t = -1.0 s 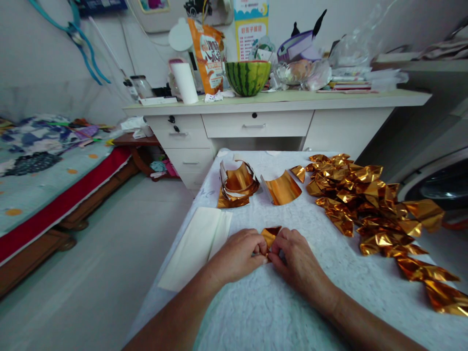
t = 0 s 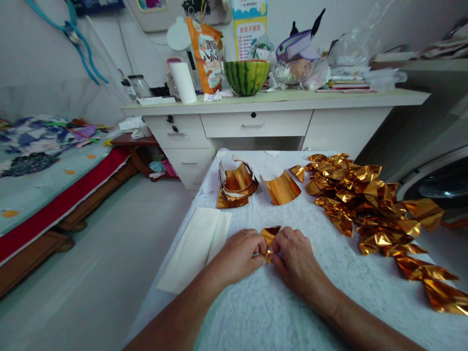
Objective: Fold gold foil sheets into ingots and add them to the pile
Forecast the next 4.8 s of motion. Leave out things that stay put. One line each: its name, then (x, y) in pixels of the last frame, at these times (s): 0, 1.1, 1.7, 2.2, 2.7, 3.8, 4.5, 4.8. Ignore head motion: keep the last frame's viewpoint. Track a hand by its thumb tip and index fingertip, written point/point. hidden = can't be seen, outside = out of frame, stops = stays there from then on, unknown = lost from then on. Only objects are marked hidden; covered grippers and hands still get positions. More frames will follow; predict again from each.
gold foil sheet: (270, 243) (272, 245) (274, 245) (274, 247) (273, 248) (277, 256) (274, 243) (272, 240)
left hand: (262, 257)/(264, 258) (261, 258)/(265, 259) (259, 257)/(267, 257) (264, 252)/(265, 253) (260, 253)/(262, 247) (268, 242)/(268, 249) (261, 232)/(261, 233) (252, 230)/(263, 229)
right hand: (276, 254)/(273, 255) (291, 259)/(273, 238) (288, 235)/(277, 228) (285, 238)/(281, 237) (285, 241)/(283, 241) (283, 240)/(287, 252) (286, 236)/(289, 239) (285, 239)/(285, 241)

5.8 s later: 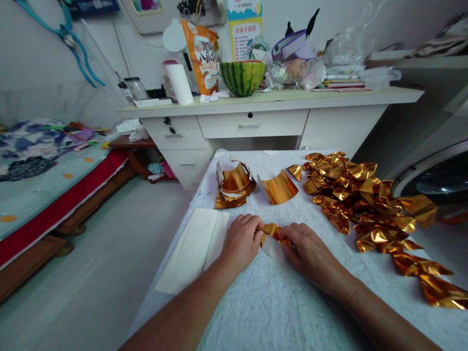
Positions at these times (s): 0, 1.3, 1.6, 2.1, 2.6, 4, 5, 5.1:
left hand: (258, 232)/(262, 233) (265, 242)/(275, 244) (263, 242)/(274, 245) (264, 242)/(277, 236) (281, 253)/(276, 242) (278, 253)/(275, 254) (273, 248)/(274, 251) (273, 249)/(273, 252)
right hand: (288, 245)/(279, 243) (295, 262)/(285, 260) (293, 258)/(288, 262) (291, 253)/(287, 258) (285, 247)/(285, 254) (289, 247)/(289, 254) (294, 241)/(283, 250) (291, 244)/(284, 252)

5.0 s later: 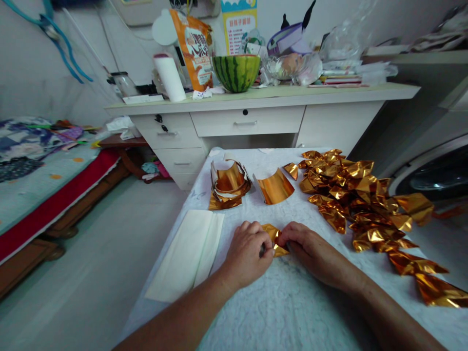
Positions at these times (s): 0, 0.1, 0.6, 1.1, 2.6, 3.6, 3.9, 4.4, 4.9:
right hand: (290, 242)/(279, 251) (287, 244)/(280, 253) (283, 247)/(280, 251) stops

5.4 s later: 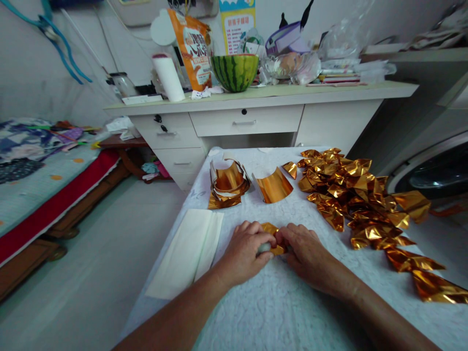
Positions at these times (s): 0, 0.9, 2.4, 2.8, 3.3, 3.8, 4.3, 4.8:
left hand: (270, 255)/(275, 247) (249, 239)/(260, 226) (260, 254)/(266, 249) (264, 247)/(265, 253) (267, 253)/(262, 262) (259, 246)/(261, 250) (257, 245)/(258, 244) (253, 245)/(260, 239)
right hand: (297, 255)/(279, 250) (278, 253)/(277, 257) (284, 251)/(282, 255) (282, 249)/(280, 251) (280, 252)/(280, 256) (283, 244)/(285, 255) (281, 240)/(285, 248) (282, 240)/(286, 247)

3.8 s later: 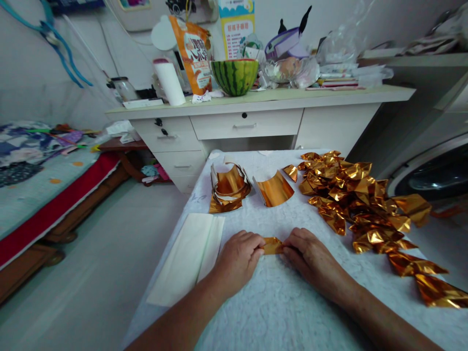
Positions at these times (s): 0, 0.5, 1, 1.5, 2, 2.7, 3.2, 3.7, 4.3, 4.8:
left hand: (260, 250)/(263, 254) (258, 249)/(260, 248) (255, 249)/(262, 243) (253, 250)/(263, 253) (251, 247)/(263, 250) (251, 252)/(261, 250) (249, 252)/(262, 250) (249, 253)/(262, 250) (258, 253)/(262, 249) (258, 253)/(262, 248)
right hand: (284, 248)/(286, 259) (283, 244)/(286, 252) (283, 244)/(288, 251) (286, 249)/(279, 255) (266, 244)/(276, 249) (276, 246)/(280, 239) (292, 244)/(288, 233) (298, 238)/(294, 238) (288, 249)/(282, 243) (288, 249)/(284, 249)

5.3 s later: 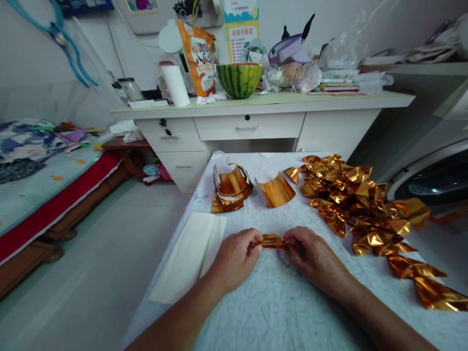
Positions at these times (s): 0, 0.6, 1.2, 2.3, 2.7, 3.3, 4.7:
right hand: (292, 248)/(284, 245) (288, 244)/(283, 250) (287, 244)/(285, 252) (285, 248)/(279, 250) (284, 249)/(280, 252) stops

